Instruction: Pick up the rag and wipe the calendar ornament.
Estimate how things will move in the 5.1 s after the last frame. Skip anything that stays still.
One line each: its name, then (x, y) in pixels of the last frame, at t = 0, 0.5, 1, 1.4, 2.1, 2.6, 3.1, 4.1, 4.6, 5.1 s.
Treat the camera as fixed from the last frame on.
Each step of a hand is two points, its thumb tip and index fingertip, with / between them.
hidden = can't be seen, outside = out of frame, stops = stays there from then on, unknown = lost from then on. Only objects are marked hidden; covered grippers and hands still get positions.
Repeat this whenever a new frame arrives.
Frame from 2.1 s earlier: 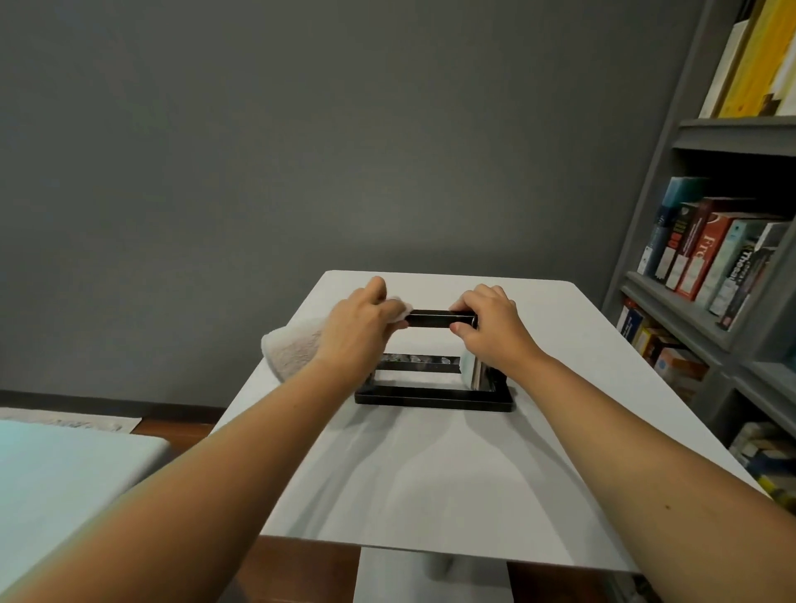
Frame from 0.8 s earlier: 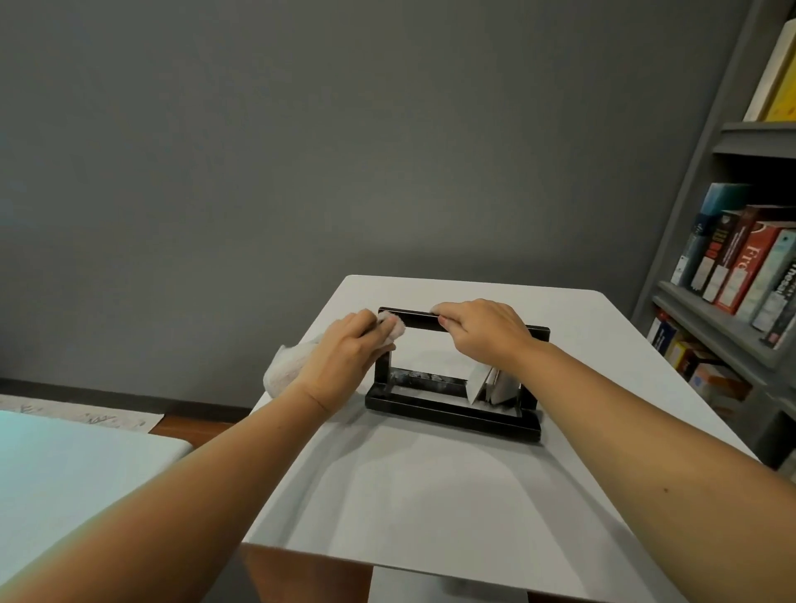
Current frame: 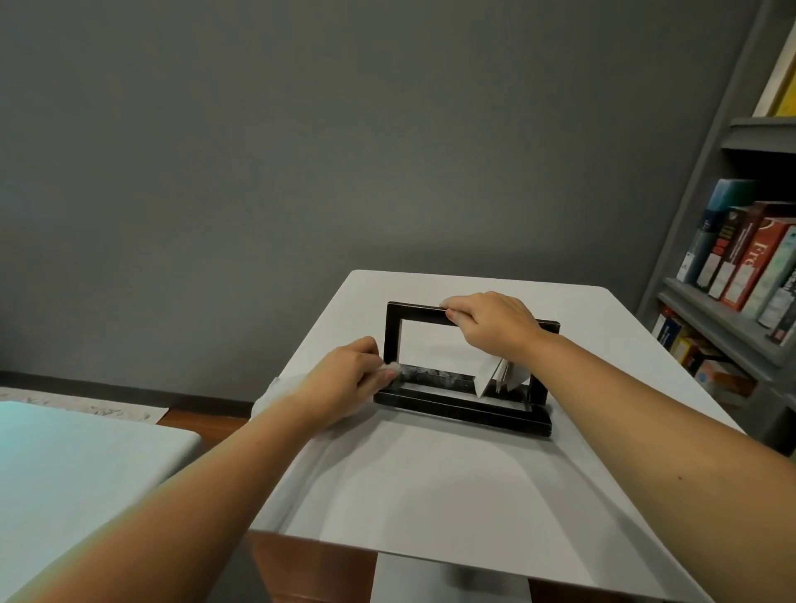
light grey rag: (284, 393) (290, 393) (271, 403) (286, 406) (342, 446) (293, 418) (292, 401) (285, 415) (324, 421) (286, 418)
left hand: (395, 364)/(377, 384) (400, 369)/(392, 374) (377, 378)/(366, 393) (386, 389)/(384, 400) (429, 408)/(427, 396) (403, 391)/(388, 401) (402, 388)/(399, 392) (389, 400)/(394, 397) (420, 416)/(422, 416) (389, 388)/(388, 393)
right hand: (450, 303)/(436, 303) (451, 309)/(445, 316) (446, 316)/(435, 316) (447, 316)/(435, 317) (445, 315)/(431, 310) (445, 315)/(432, 313) (447, 315)/(440, 320) (448, 315)/(436, 317) (446, 315)/(433, 311) (449, 316)/(440, 319)

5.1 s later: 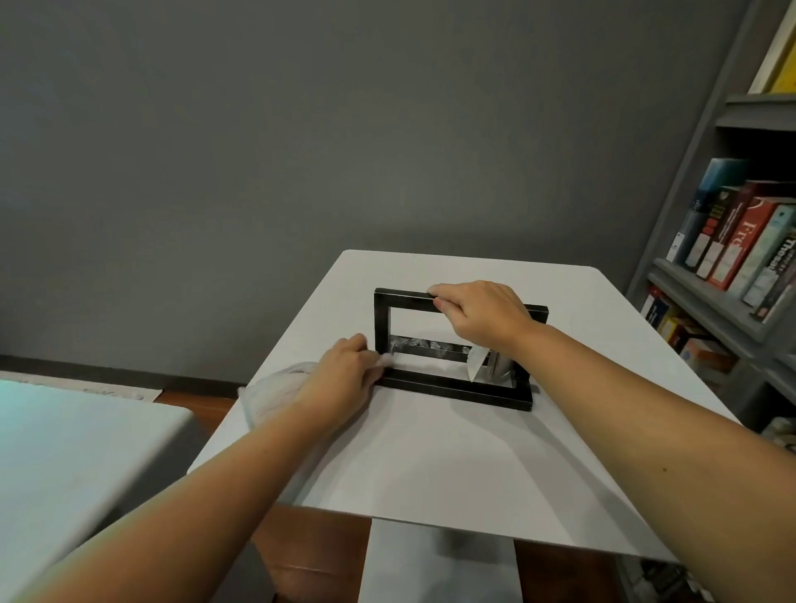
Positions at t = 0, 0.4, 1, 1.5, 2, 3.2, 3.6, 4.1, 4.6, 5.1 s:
light grey rag: (277, 393) (287, 391) (283, 382) (293, 361) (267, 355) (312, 353) (299, 369) (330, 360) (335, 356) (306, 400)
left hand: (380, 364)/(379, 369) (399, 359)/(392, 371) (377, 354)/(388, 343) (392, 323)/(405, 311) (362, 320)/(376, 308) (399, 312)/(411, 295) (383, 343)/(407, 320) (418, 324)/(431, 301) (412, 327)/(431, 298) (415, 353)/(418, 356)
right hand: (439, 292)/(430, 295) (439, 293)/(424, 292) (440, 295)/(424, 289) (443, 294)/(427, 292) (443, 296)/(427, 293) (440, 295)/(426, 289) (439, 295)/(424, 288) (442, 297)/(427, 302) (452, 304)/(435, 316) (486, 272)/(462, 254)

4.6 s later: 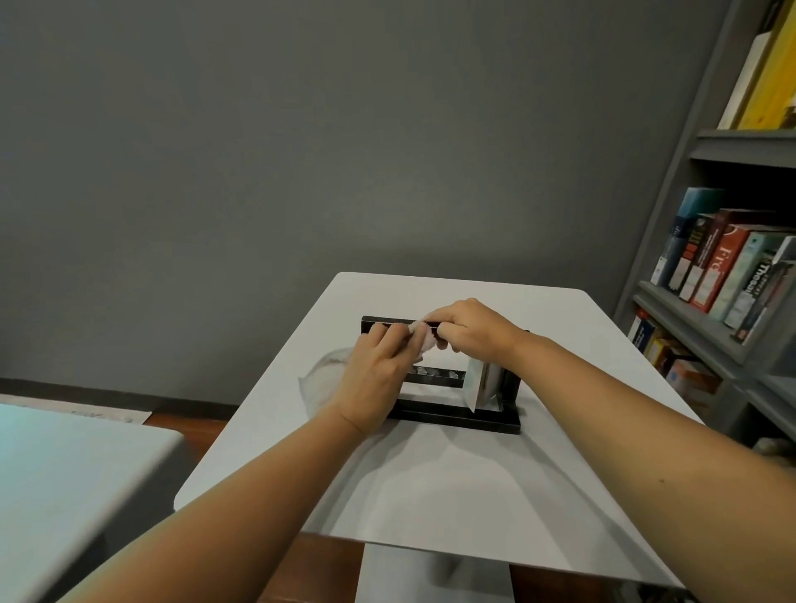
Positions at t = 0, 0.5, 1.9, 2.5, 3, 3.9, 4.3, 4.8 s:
black framed calendar ornament: (443, 374) (440, 378) (440, 365) (428, 364) (431, 358) (426, 341) (424, 339) (424, 333)
light grey rag: (326, 378) (296, 422) (483, 416) (461, 402) (489, 416) (518, 384) (496, 376) (498, 370)
left hand: (402, 349)/(420, 321) (403, 375)/(406, 378) (372, 295)/(385, 336) (371, 305)/(381, 340) (367, 317)/(397, 333) (426, 293)/(443, 299) (431, 290)/(448, 286) (431, 282)/(448, 276)
right hand: (440, 328)/(423, 339) (471, 297)/(449, 280) (462, 323)/(467, 323) (443, 317)/(446, 309) (444, 332)/(437, 327) (470, 301)/(466, 297) (442, 290)/(431, 277) (444, 283)/(428, 277)

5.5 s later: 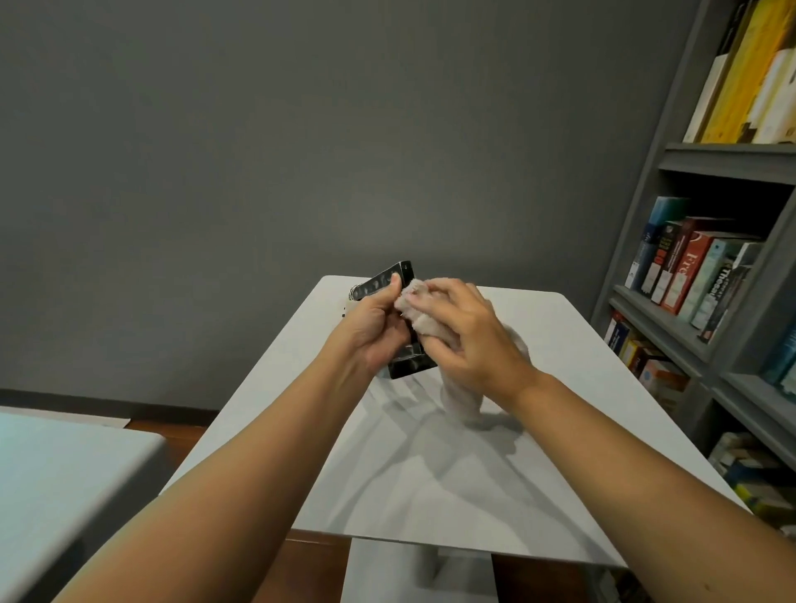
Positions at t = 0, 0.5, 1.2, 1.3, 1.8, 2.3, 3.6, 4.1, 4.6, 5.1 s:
black framed calendar ornament: (396, 321) (406, 324) (408, 325) (407, 323) (406, 323) (408, 323) (412, 326) (406, 322) (401, 317) (406, 315)
light grey rag: (463, 379) (479, 350) (495, 358) (487, 361) (479, 394) (484, 407) (511, 410) (486, 410) (468, 407) (519, 412)
left hand: (404, 275)/(432, 288) (410, 280)/(425, 284) (406, 280)/(420, 286) (409, 280)/(425, 280) (410, 278)/(426, 289) (411, 280)/(428, 289) (419, 282)/(432, 290) (415, 276)/(429, 286) (406, 271)/(421, 285) (405, 270)/(417, 279)
right hand: (422, 331)/(397, 301) (449, 273)/(450, 263) (443, 284)/(443, 288) (435, 288)/(434, 288) (420, 321)/(420, 320) (426, 336)/(431, 337) (474, 358)/(467, 359) (449, 364)/(442, 368) (418, 375)/(411, 375) (500, 336)/(508, 346)

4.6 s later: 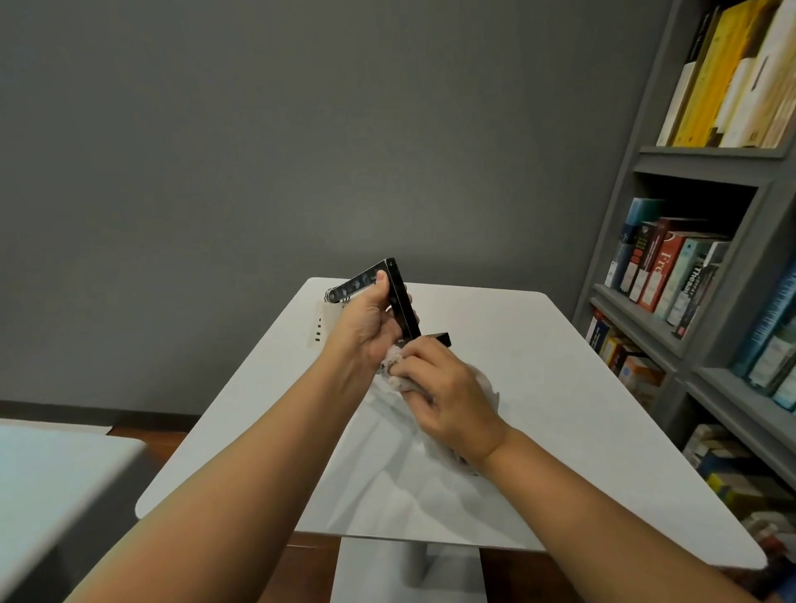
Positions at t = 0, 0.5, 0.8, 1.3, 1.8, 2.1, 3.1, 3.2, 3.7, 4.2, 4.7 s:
black framed calendar ornament: (383, 317) (388, 315) (387, 313) (381, 326) (372, 367) (375, 370) (381, 372) (381, 372) (384, 374) (378, 378) (385, 376)
light grey rag: (448, 404) (499, 408) (479, 415) (466, 446) (498, 423) (501, 417) (463, 342) (455, 336) (491, 350) (457, 352) (523, 379)
left hand: (388, 271)/(402, 285) (387, 270)/(398, 279) (387, 268)/(397, 276) (400, 280)/(411, 295) (440, 335)/(444, 347) (420, 356)/(413, 366) (352, 334)/(340, 335) (353, 334)/(339, 340) (351, 335)/(343, 334) stops
right hand: (399, 373)/(392, 374) (480, 334)/(488, 344) (455, 332)/(455, 321) (415, 388)/(414, 389) (473, 352)/(467, 344) (490, 344)/(480, 333) (354, 310)/(356, 312) (345, 318)/(348, 321) (389, 326)/(396, 325) (370, 340)/(369, 337) (436, 335)/(446, 331)

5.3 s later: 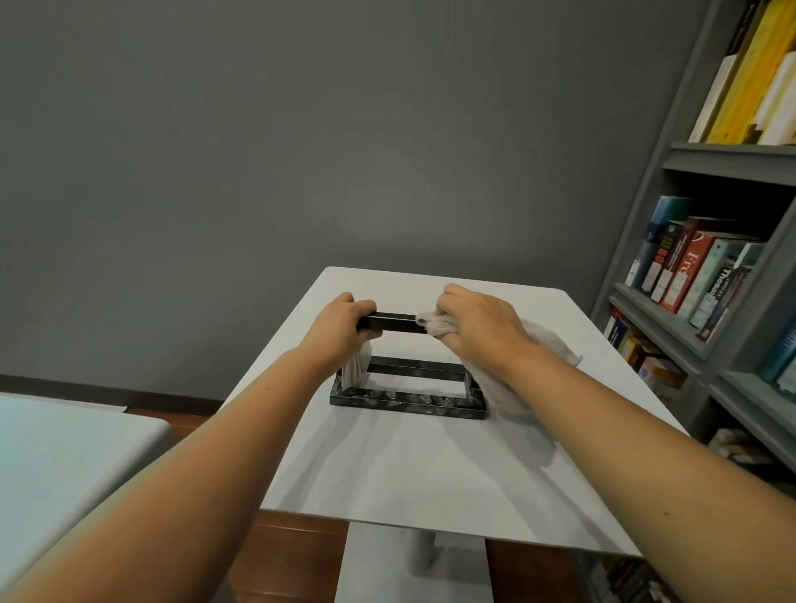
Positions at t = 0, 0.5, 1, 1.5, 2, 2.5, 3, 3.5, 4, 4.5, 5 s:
black framed calendar ornament: (410, 366) (411, 366) (413, 365) (416, 357) (417, 351) (417, 352) (419, 357) (422, 364) (422, 366) (423, 373) (424, 375)
light grey rag: (529, 361) (524, 359) (565, 402) (534, 376) (540, 363) (551, 359) (543, 416) (563, 418) (564, 419) (552, 428) (540, 428)
left hand: (378, 326)/(370, 323) (378, 325)/(369, 322) (423, 309)/(413, 289) (449, 299)/(434, 312) (452, 293)/(433, 309) (453, 294)/(432, 311) (457, 298)/(436, 314) (463, 305)/(444, 313) (462, 304)/(445, 314) (464, 306)/(447, 320) (462, 310)/(445, 323)
right hand: (433, 318)/(439, 316) (435, 315)/(437, 316) (515, 331)/(521, 328) (487, 318)/(481, 307) (504, 320)/(488, 318) (497, 316)/(480, 320) (489, 375)/(476, 371) (495, 377)/(481, 372) (496, 389)/(473, 381) (476, 391)/(457, 383) (468, 392)/(446, 380)

